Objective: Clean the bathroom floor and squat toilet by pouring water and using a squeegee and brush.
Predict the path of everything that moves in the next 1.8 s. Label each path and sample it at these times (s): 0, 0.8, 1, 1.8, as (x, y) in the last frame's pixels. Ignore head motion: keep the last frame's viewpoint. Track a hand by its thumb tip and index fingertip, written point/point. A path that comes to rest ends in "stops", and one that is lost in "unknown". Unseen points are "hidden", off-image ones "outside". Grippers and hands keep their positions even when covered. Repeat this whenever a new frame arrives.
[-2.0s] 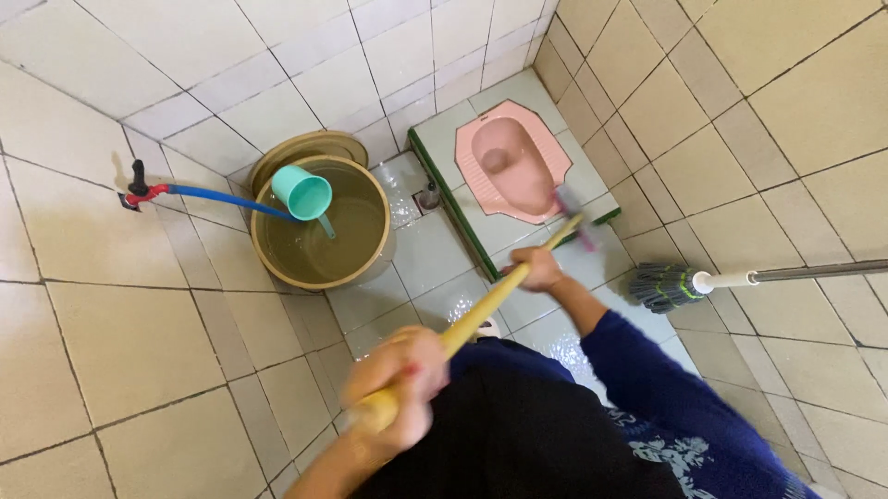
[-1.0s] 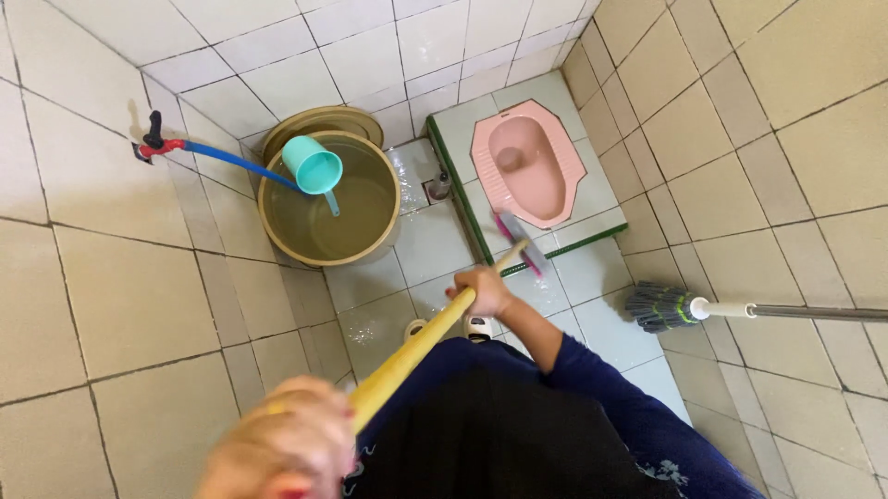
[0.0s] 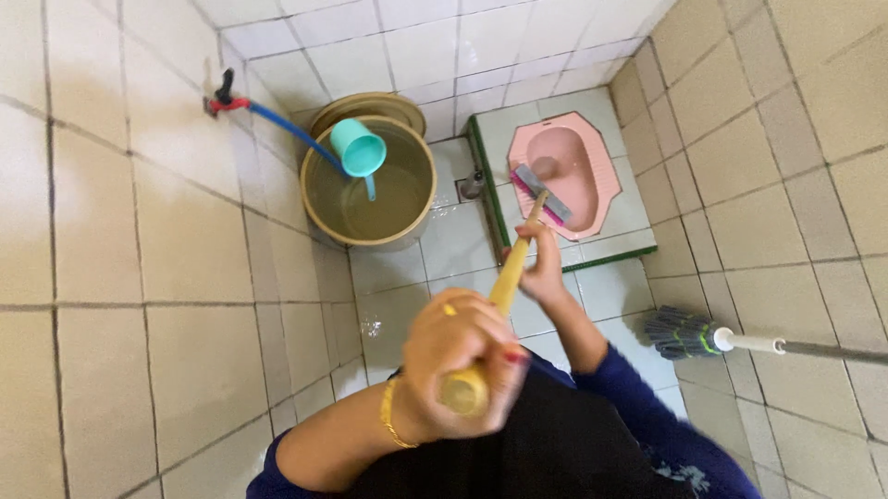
floor brush with long yellow handle: (513, 266) (677, 352) (683, 321) (647, 344)
left hand: (523, 356)/(507, 366) (635, 361)/(652, 338) (636, 309)/(635, 301) (614, 322)/(625, 314)
right hand: (506, 251)/(522, 237) outside outside outside

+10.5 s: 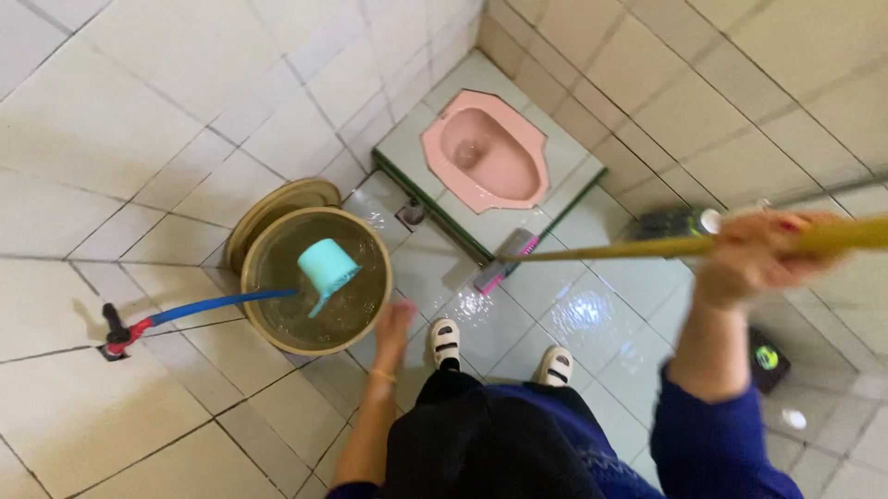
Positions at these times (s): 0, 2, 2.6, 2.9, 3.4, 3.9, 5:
floor brush with long yellow handle: (652, 248) (647, 313) (655, 285) (643, 259) (632, 289) (642, 304) (709, 367)
left hand: (406, 305)/(408, 304) (814, 424)/(723, 419) (830, 366)/(776, 370) (785, 288)/(751, 306) (694, 363)/(661, 376) (739, 408)/(683, 402) outside/(816, 470)
right hand: (814, 253)/(823, 220) (570, 284)/(576, 301) (569, 263)/(578, 281) (566, 236)/(572, 257) (577, 256)/(583, 269) (577, 269)/(582, 286) (614, 317)/(621, 339)

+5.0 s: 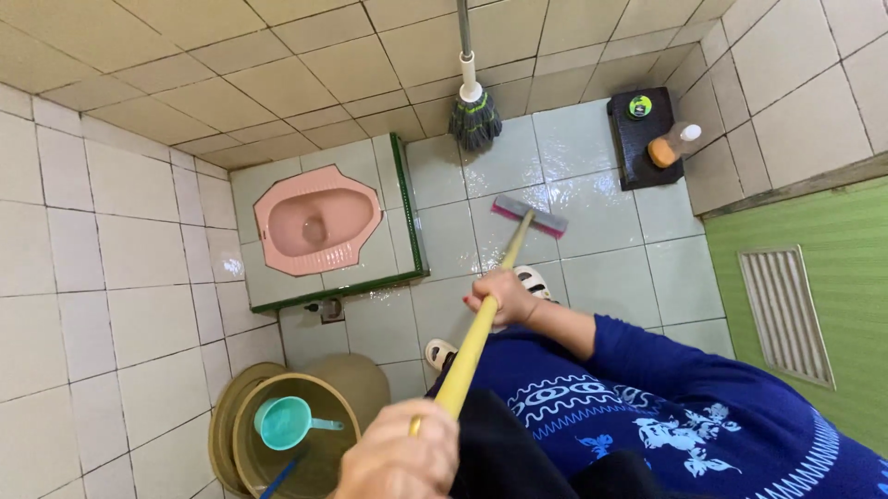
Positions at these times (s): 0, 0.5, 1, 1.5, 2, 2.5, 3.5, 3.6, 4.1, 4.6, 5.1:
floor brush with long yellow handle: (484, 315) (488, 303) (497, 259) (478, 276) (425, 335) (408, 366) (406, 291) (402, 316) (409, 288) (408, 312) (410, 341)
left hand: (430, 486)/(421, 490) (456, 454)/(441, 474) (468, 371)/(463, 397) (454, 398)/(450, 420) outside outside (364, 412)/(371, 444) (343, 463)/(350, 495) (369, 395)/(379, 423) (365, 453)/(371, 476) outside
right hand: (464, 294)/(488, 299) (469, 270)/(490, 279) (481, 235)/(499, 240) (465, 249)/(479, 254) (419, 312)/(439, 313) (401, 349)/(426, 346) (401, 271)/(413, 272) (399, 295)/(409, 299) (403, 268)/(419, 272) (402, 291)/(420, 295) (402, 323)/(427, 327)

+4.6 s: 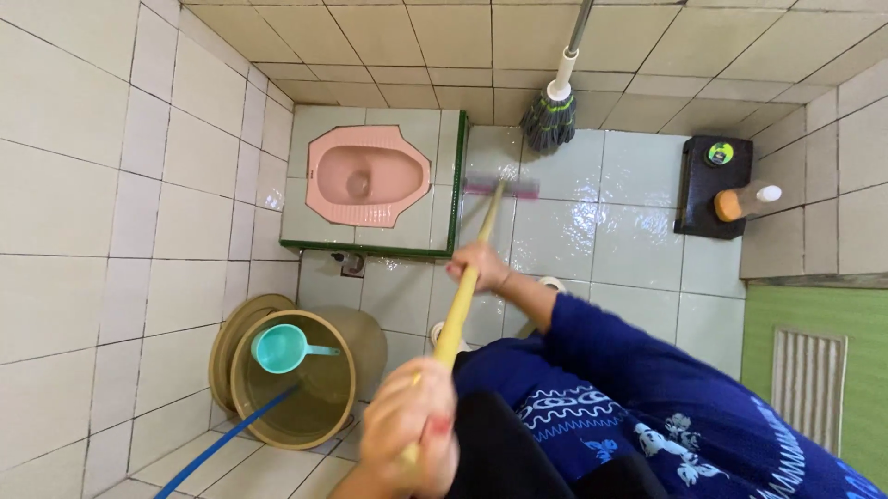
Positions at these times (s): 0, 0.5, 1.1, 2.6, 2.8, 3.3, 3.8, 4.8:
floor brush with long yellow handle: (466, 288) (464, 317) (470, 319) (514, 254) (526, 286) (583, 250) (583, 273) (549, 307)
left hand: (441, 412)/(431, 436) (423, 462)/(431, 480) (432, 446)/(429, 470) (512, 352)/(498, 385) (526, 410)/(509, 436) (596, 340)/(566, 368) (603, 386)/(569, 400) (533, 437)/(534, 430)
right hand: (448, 268)/(464, 276) (442, 299)/(464, 309) (445, 302)/(468, 310) (489, 226)/(505, 241) (495, 258)/(513, 270) (553, 221)/(565, 235) (553, 238)/(565, 256) (520, 272)/(538, 286)

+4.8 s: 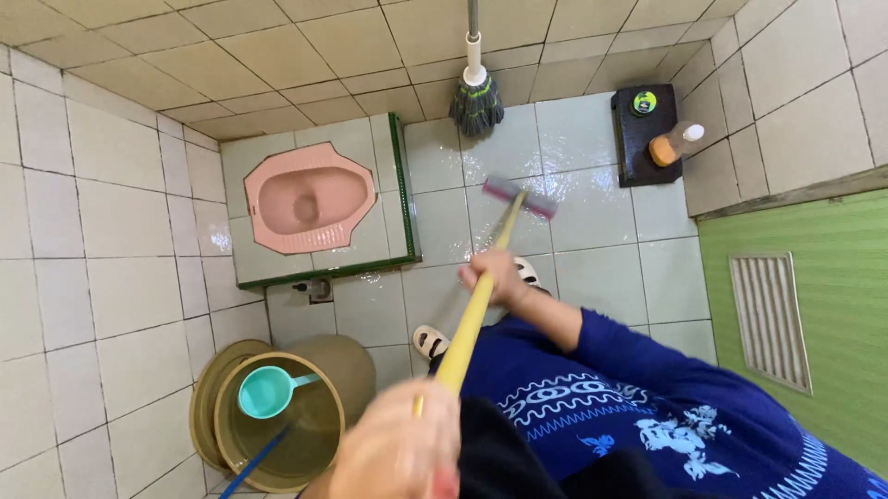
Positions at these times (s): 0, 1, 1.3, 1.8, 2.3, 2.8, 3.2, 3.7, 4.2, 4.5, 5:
floor brush with long yellow handle: (480, 297) (436, 278) (404, 342) (384, 323) (383, 288) (390, 294) (375, 356) (388, 346) (390, 283) (383, 343) (393, 340)
left hand: (436, 446)/(444, 436) (398, 400)/(415, 419) outside (296, 474)/outside (307, 417)/(332, 435) (342, 427)/(361, 444) outside outside (337, 402)/(353, 428) outside outside
right hand: (464, 264)/(483, 274) (423, 255)/(441, 263) (401, 319)/(426, 319) (386, 294)/(407, 298) (385, 260)/(403, 263) (391, 267)/(409, 269) (384, 325)/(407, 324) (392, 308)/(415, 309) (390, 256)/(406, 257) (388, 315)/(413, 319) (396, 304)/(415, 309)

